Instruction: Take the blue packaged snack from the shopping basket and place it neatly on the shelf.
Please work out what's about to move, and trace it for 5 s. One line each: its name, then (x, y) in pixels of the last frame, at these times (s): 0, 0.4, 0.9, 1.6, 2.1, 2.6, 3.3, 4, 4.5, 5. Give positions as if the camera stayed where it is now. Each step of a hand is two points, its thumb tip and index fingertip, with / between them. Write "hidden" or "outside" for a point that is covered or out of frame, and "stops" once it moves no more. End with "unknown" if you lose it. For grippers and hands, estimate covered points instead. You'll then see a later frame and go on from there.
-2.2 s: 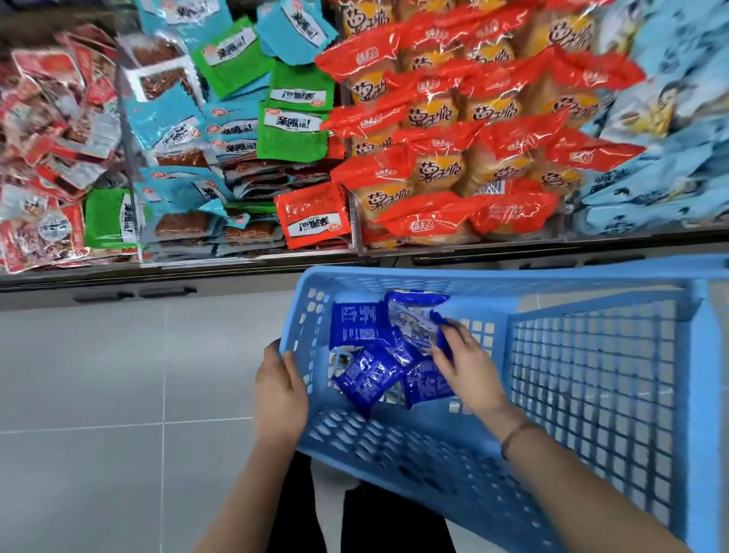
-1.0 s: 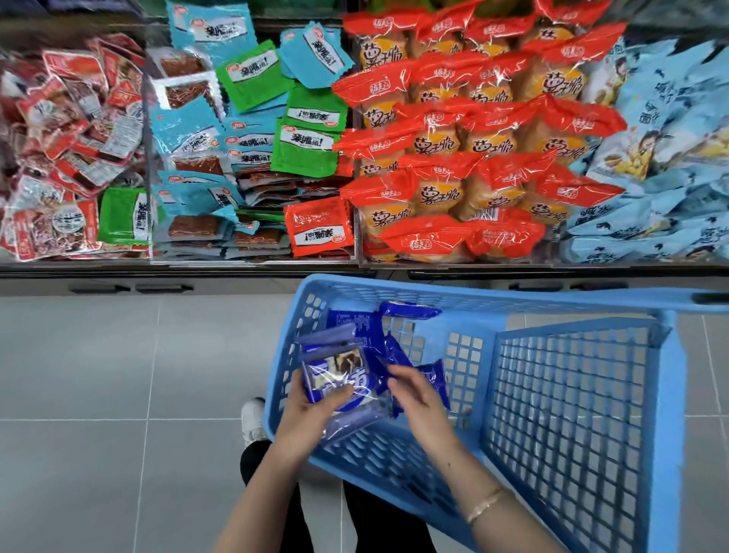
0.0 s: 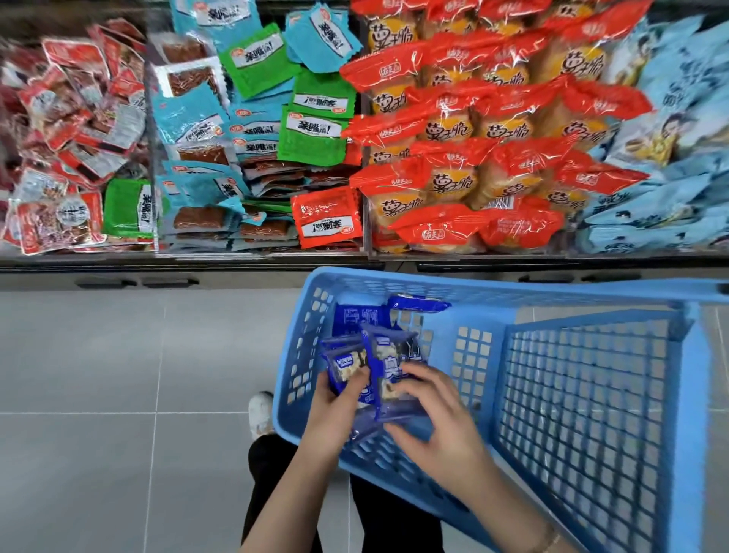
blue snack packet: (345, 367) hidden hidden hidden hidden hidden hidden hidden outside outside
blue snack packet: (393, 367) (355, 393) (256, 399) (159, 518) outside outside outside outside outside outside
blue snack packet: (365, 377) (363, 379) (361, 380) (325, 413) outside outside outside outside stops
left hand: (366, 369)/(360, 361) (355, 388)/(346, 370) (266, 402)/(267, 377) (237, 441)/(244, 418) outside outside outside outside outside outside
right hand: (388, 419)/(392, 387) (398, 402)/(387, 390) (366, 376)/(375, 379) (332, 420)/(299, 393) outside outside outside outside outside outside

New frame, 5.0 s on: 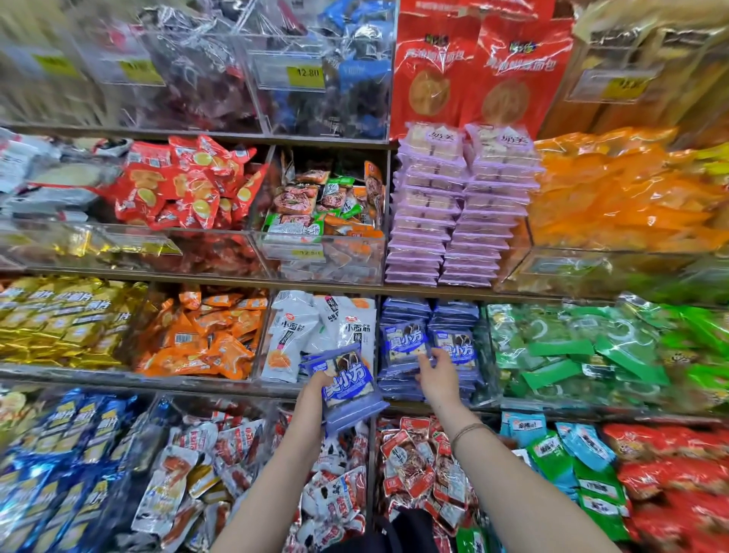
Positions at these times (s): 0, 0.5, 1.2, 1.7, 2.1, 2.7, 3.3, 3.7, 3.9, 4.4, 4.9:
blue snack packet: (345, 383) (359, 379) (454, 350) (458, 341) stops
blue snack packet: hidden hidden (356, 376) (381, 383) (409, 361) (403, 334) (409, 337) stops
left hand: (334, 380)/(338, 387) (341, 374)/(352, 379) (350, 367)/(328, 365) (373, 385)/(372, 375) (376, 379)/(357, 358) (351, 409)/(326, 366) (351, 412)/(326, 368) (350, 413)/(326, 368) (350, 413)/(326, 367) (366, 463)/(339, 432) outside
right hand: (421, 353)/(426, 351) (395, 366)/(392, 369) (461, 366)/(457, 365) (422, 388)/(421, 383) (426, 373)/(427, 369) (418, 352)/(416, 341) (445, 408)/(438, 396) (422, 422)/(412, 422) (401, 391)/(390, 381) (416, 433)/(407, 424) outside

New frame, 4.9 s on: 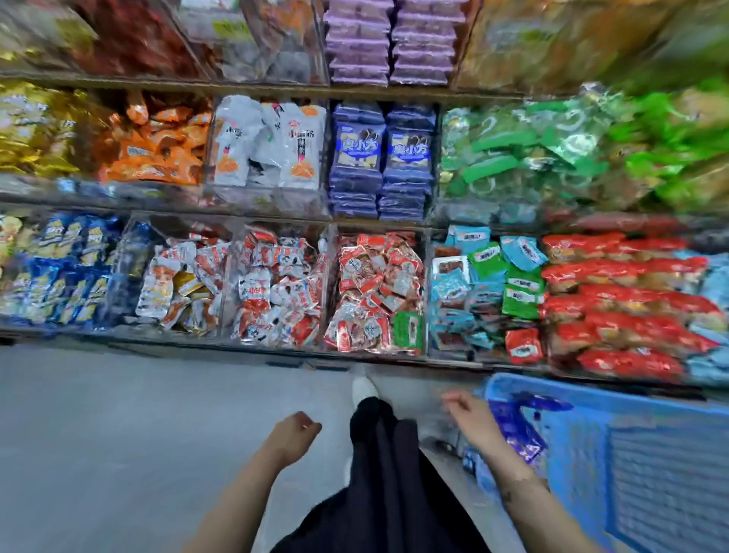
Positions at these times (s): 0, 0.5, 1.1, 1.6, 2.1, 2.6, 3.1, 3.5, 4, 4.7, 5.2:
blue snack packet: hidden (496, 417) (496, 417) (495, 417) (528, 433) (515, 445) (494, 436) (486, 442) (488, 438) (512, 453) (500, 422)
blue snack packet: hidden (528, 452) (528, 452) (528, 452) (528, 452) (528, 452) (528, 452) (533, 461) (538, 473) (566, 454) (551, 444)
left hand: (319, 426)/(312, 435) (384, 505)/(384, 515) (488, 439)/(471, 421) (483, 429)/(483, 432) (516, 436)/(496, 415) (511, 454)/(497, 414) (489, 427)/(494, 423) (482, 448)/(485, 434) (490, 446)/(491, 431) (515, 427)/(508, 424) (533, 443)/(513, 422)
right hand: (450, 408)/(440, 409) (561, 522)/(551, 519) (542, 461)/(536, 439) (507, 431)/(505, 405) (551, 436)/(534, 433) (540, 423)/(534, 404) (537, 452)/(533, 439) (540, 471)/(537, 442) (544, 506)/(521, 463) (549, 436)/(551, 450) (539, 464)/(536, 480)

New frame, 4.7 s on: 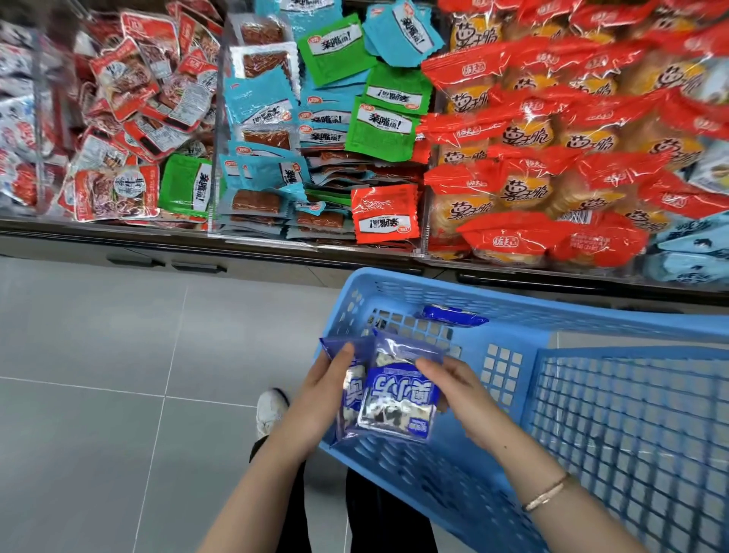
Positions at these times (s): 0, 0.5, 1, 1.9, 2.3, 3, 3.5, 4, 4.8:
blue snack packet: (351, 382) (349, 336) hidden hidden hidden hidden hidden hidden hidden
blue snack packet: (401, 390) (392, 371) (376, 355) (344, 344) (347, 344) (344, 354) outside hidden hidden
blue snack packet: (452, 316) (452, 316) (452, 316) (438, 342) (430, 348) (433, 372) (425, 363) (76, 104) outside
left hand: (348, 344)/(357, 340) (382, 368)/(367, 337) (388, 368)/(371, 337) (340, 363)/(333, 337) (342, 365)/(333, 337) (342, 369)/(336, 343) (174, 357)/(162, 323) outside outside
right hand: (414, 359)/(417, 378) (394, 397)/(388, 418) (395, 372)/(394, 353) (448, 352)/(450, 364) (441, 377)/(447, 357) (428, 382)/(446, 383) (445, 383)/(447, 380) (109, 147)/(81, 124) outside

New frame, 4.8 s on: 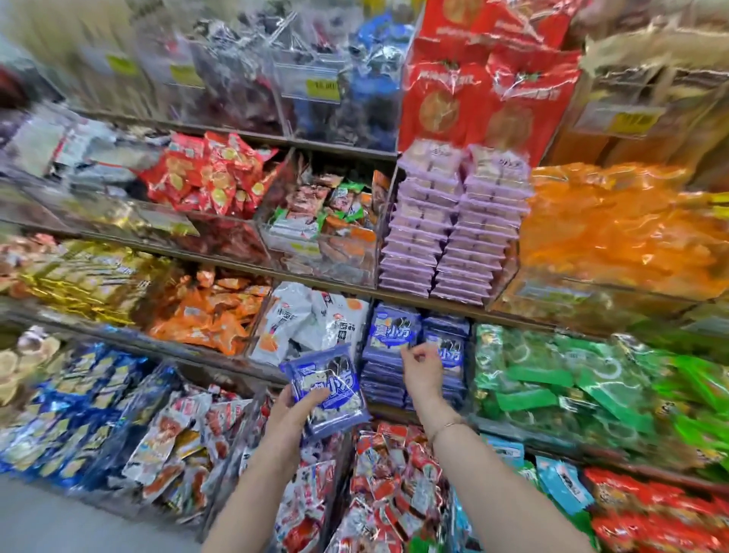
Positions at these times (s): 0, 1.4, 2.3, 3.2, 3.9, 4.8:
blue snack packet: hidden (376, 331) (407, 333) (391, 322) (400, 324) (400, 324)
blue snack packet: (327, 390) (444, 349) stops
left hand: (332, 388)/(318, 374) (371, 328)/(357, 317) (409, 333)/(390, 319) (406, 379)/(413, 320) (391, 360)/(404, 323) (427, 385)/(454, 331)
right hand: (404, 347)/(408, 356) (440, 372)/(447, 377) (443, 344)/(437, 334) (432, 374)/(439, 337) (395, 407)/(387, 408) (420, 393)/(421, 387)

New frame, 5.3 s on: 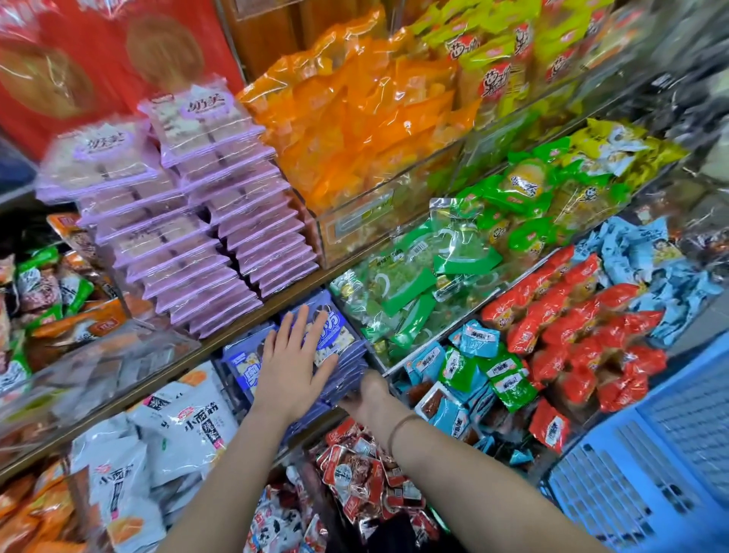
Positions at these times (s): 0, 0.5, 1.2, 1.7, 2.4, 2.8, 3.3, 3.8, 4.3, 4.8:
left hand: (337, 351)/(320, 309) (334, 352)/(321, 312) (269, 372)/(252, 338) (282, 375)/(261, 343) (274, 363)/(255, 332) (170, 198)/(58, 92) (180, 195)/(108, 130) (195, 210)/(115, 115) (189, 208)/(108, 120) (185, 202)/(96, 102)
right hand: (352, 369)/(338, 368) (360, 367)/(347, 369) (285, 427)/(274, 424) (319, 390)/(289, 350) (305, 367)/(278, 318) (196, 182)/(136, 83) (238, 166)/(168, 104) (230, 181)/(149, 97) (206, 197)/(170, 98) (213, 197)/(151, 81)

